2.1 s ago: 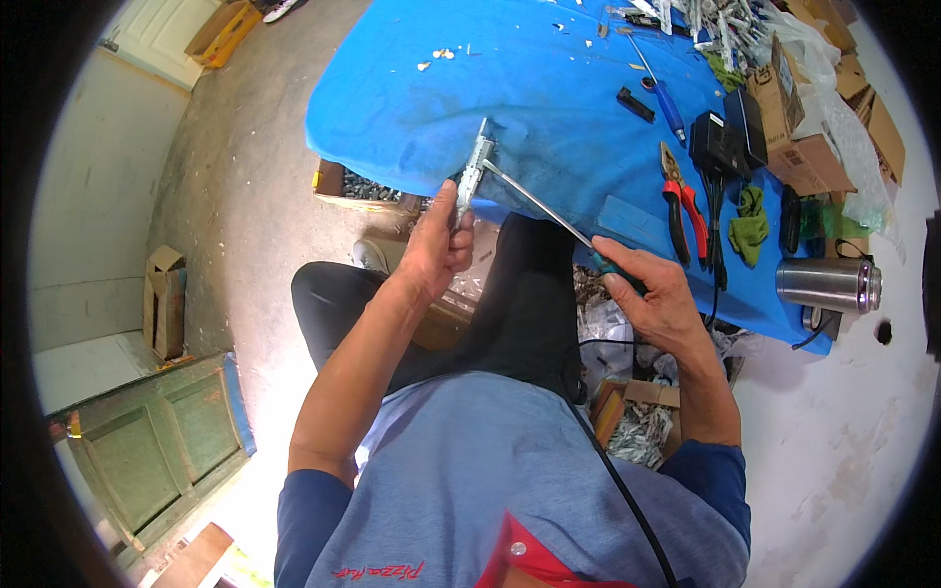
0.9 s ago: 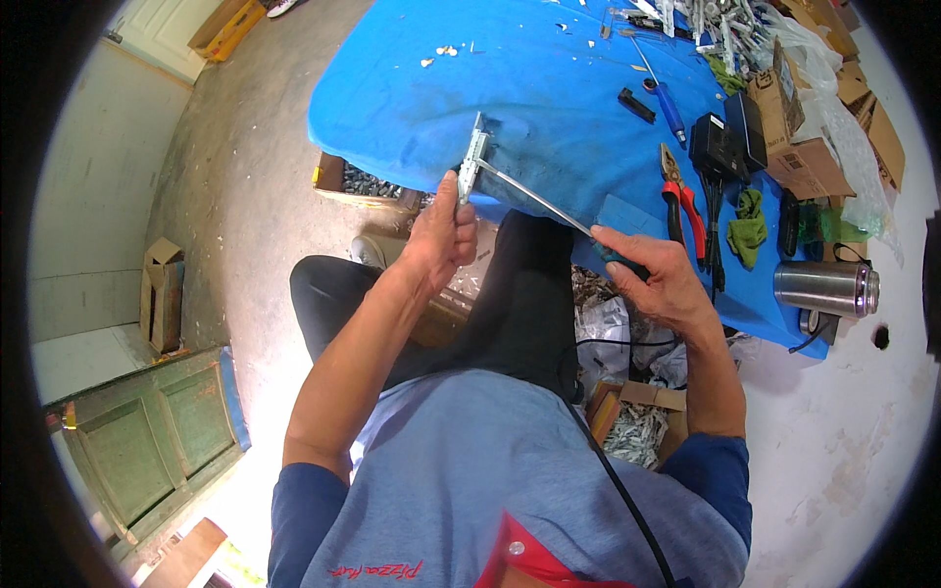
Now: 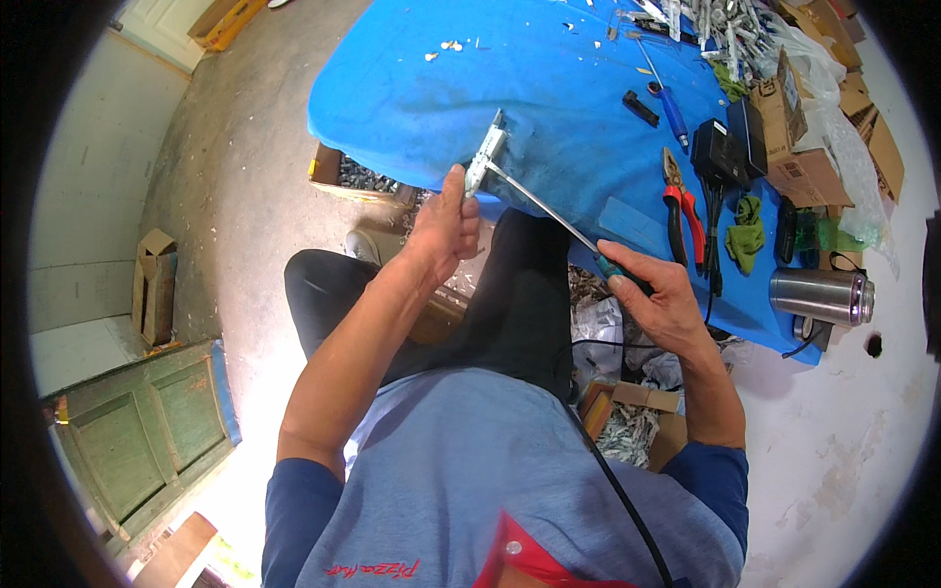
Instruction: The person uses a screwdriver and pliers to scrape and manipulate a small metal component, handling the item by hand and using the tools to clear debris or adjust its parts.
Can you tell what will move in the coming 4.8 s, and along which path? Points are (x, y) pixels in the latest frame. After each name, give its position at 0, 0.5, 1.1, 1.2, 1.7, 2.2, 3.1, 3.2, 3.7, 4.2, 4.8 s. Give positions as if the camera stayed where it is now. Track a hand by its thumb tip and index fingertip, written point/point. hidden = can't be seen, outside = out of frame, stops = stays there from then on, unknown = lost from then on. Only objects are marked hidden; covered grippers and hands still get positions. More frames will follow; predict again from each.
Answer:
left hand: (456, 164)/(461, 205) (451, 161)/(459, 212) (452, 161)/(458, 211) (451, 159)/(459, 209) (451, 160)/(459, 210) (451, 160)/(459, 209) (453, 160)/(459, 207) (453, 158)/(460, 206) (457, 162)/(474, 209) (463, 160)/(470, 207) (464, 162)/(485, 216)
right hand: (616, 281)/(605, 245) (611, 281)/(599, 248) (612, 279)/(603, 244) (611, 279)/(601, 242) (610, 275)/(598, 240) (615, 274)/(604, 238) (614, 264)/(600, 225) (617, 264)/(604, 227) (625, 269)/(611, 233) (621, 279)/(609, 246) (617, 275)/(606, 244)

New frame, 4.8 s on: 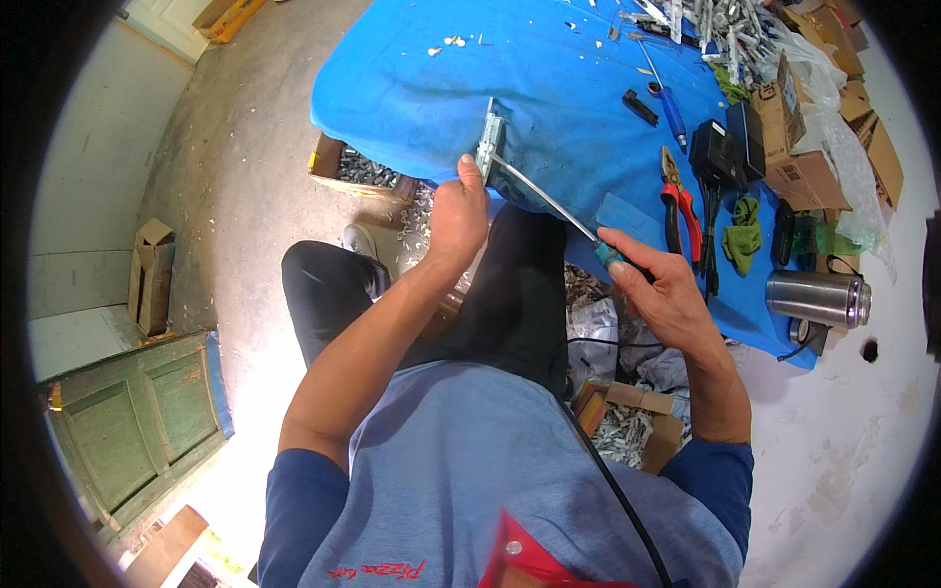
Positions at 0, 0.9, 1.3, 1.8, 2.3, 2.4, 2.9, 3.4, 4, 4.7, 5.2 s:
small silver metal component: (487, 151) (483, 147) (483, 146) (482, 144) (479, 144) (480, 144) (476, 141) (473, 138) (474, 140) (475, 142) (465, 143)
long screwdriver with teal and black handle: (575, 222) (563, 225) (561, 219) (566, 216) (560, 212) (560, 215) (556, 211) (559, 201) (559, 206) (565, 206) (549, 217)
left hand: (464, 155)/(484, 210) (468, 151)/(476, 204) (467, 154)/(474, 199) (469, 149)/(478, 196) (460, 150)/(470, 195) (463, 148)/(472, 196) (470, 150)/(485, 207) (470, 141)/(470, 195) (473, 152)/(488, 206) (476, 150)/(472, 202) (465, 156)/(456, 205)
right hand: (614, 269)/(604, 239) (596, 254)/(576, 237) (583, 263)/(580, 229) (600, 246)/(581, 229) (590, 246)/(573, 222) (587, 250)/(574, 224) (585, 254)/(572, 227) (591, 234)/(575, 206) (584, 235)/(573, 206) (597, 229)/(578, 211) (577, 247)/(564, 228)

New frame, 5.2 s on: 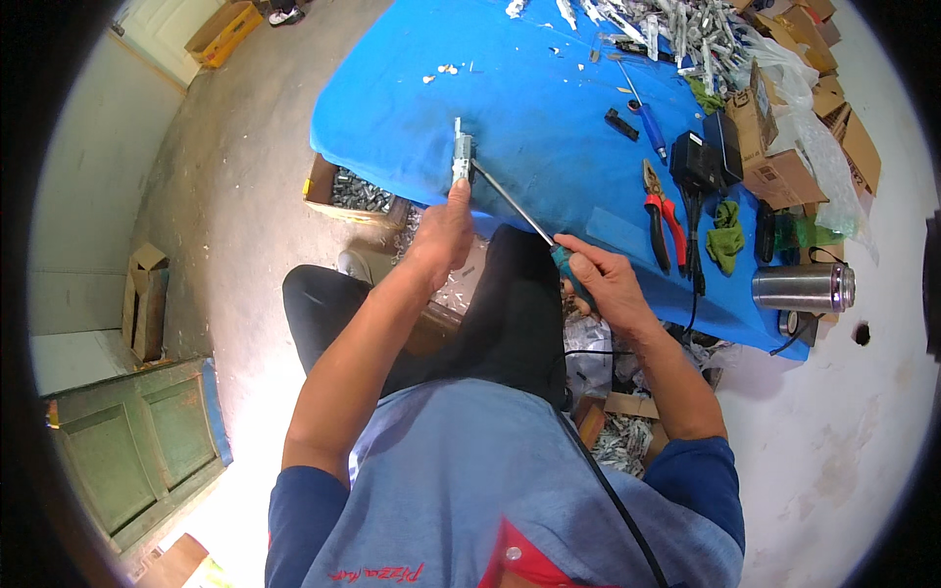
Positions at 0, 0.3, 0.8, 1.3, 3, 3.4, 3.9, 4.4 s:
long screwdriver with teal and black handle: (543, 232) (547, 234) (545, 231) (537, 230) (535, 213) stops
right hand: (570, 259)/(557, 242) (578, 266)/(563, 246) (571, 254)/(556, 237) (567, 256)/(547, 236) (562, 237)/(550, 219) (560, 231)/(541, 226) (564, 247)/(544, 217) (559, 236)/(539, 213)

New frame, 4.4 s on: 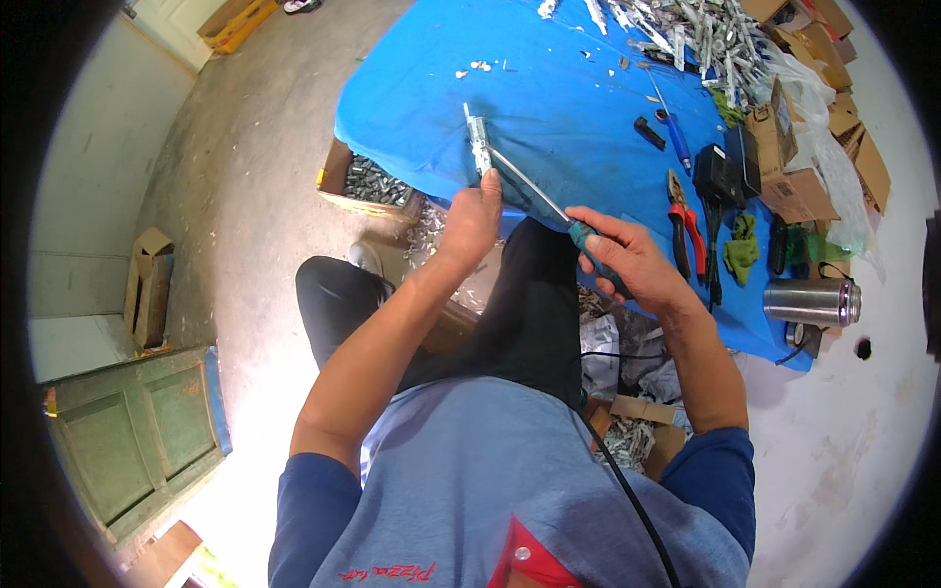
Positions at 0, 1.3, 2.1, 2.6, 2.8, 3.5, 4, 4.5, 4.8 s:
left hand: (491, 172)/(493, 218) (502, 176)/(498, 215) (510, 183)/(503, 221) (480, 160)/(474, 204) (483, 165)/(473, 204) (472, 162)/(472, 211) (481, 169)/(484, 219) (491, 175)/(487, 223) (492, 175)/(482, 212)
right hand: (589, 241)/(568, 217) (593, 236)/(575, 214) (603, 235)/(586, 219) (601, 239)/(583, 219) (596, 243)/(578, 223) (593, 261)/(574, 225) (595, 263)/(574, 223) (606, 267)/(591, 232) (606, 259)/(587, 227)

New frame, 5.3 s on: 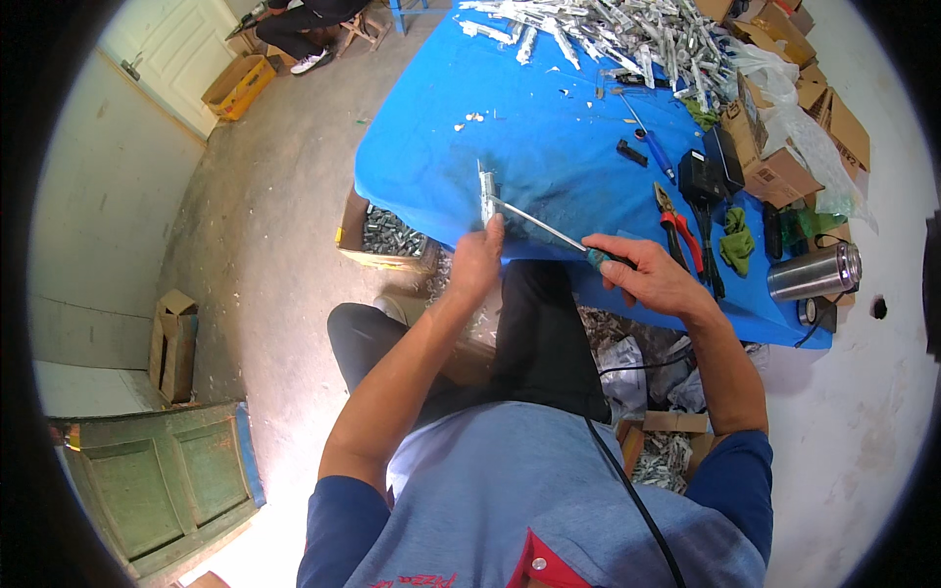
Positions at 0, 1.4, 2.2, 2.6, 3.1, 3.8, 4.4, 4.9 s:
small silver metal component: (488, 203) (483, 199) (478, 201) (477, 199) (480, 199) (496, 250) (553, 253) (554, 240)
long screwdriver with teal and black handle: (573, 244) (555, 255) (558, 240) (548, 255) (589, 251) (499, 225) (533, 218) (523, 221)
left hand: (496, 216)/(494, 254) (495, 210)/(493, 248) (495, 212)/(493, 251) (490, 210)/(486, 243) (496, 214)/(490, 249) (521, 276)/(515, 307) (507, 272)/(499, 301) (517, 234)/(510, 266)
right hand: (605, 267)/(585, 244) (578, 274)/(560, 258) (581, 253)/(562, 244) (570, 267)/(551, 257) (599, 273)/(589, 262) (509, 266)/(511, 250) (567, 256)/(552, 243) (576, 238)/(557, 235)

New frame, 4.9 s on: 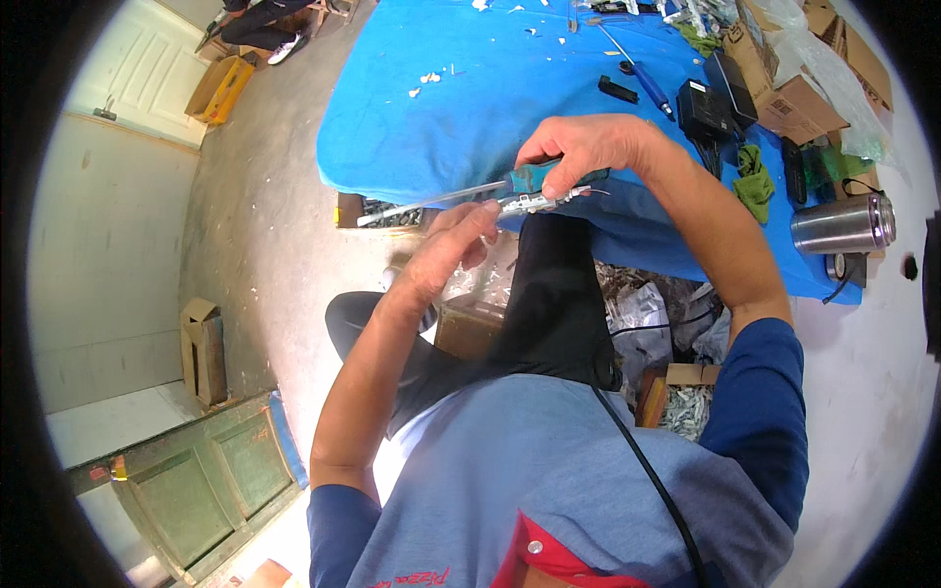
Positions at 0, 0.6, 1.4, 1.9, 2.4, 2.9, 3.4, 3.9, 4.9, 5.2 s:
small silver metal component: (529, 203) (501, 177) (503, 168) (499, 165) (503, 167) (501, 166) (497, 167) (500, 167) (501, 159) (499, 159)
long screwdriver with teal and black handle: (488, 187) (579, 171) (587, 232) (587, 203) (585, 206) (584, 207) (580, 204) (585, 198) stops
left hand: (485, 201)/(487, 236) (475, 182)/(488, 219) (491, 191)/(503, 229) (502, 189)/(499, 223) (494, 182)/(497, 228) (480, 174)/(488, 219) (479, 179)/(490, 223) (479, 181)/(495, 228) (489, 178)/(501, 219) (493, 181)/(502, 231)
right hand: (550, 199)/(533, 196) (631, 204)/(613, 158) (634, 273)/(616, 239) (640, 233)/(616, 207) (640, 237)/(615, 211) (632, 243)/(613, 218) (632, 242)/(613, 218) (632, 234)/(612, 205) (646, 240)/(621, 213) (643, 233)/(619, 209)

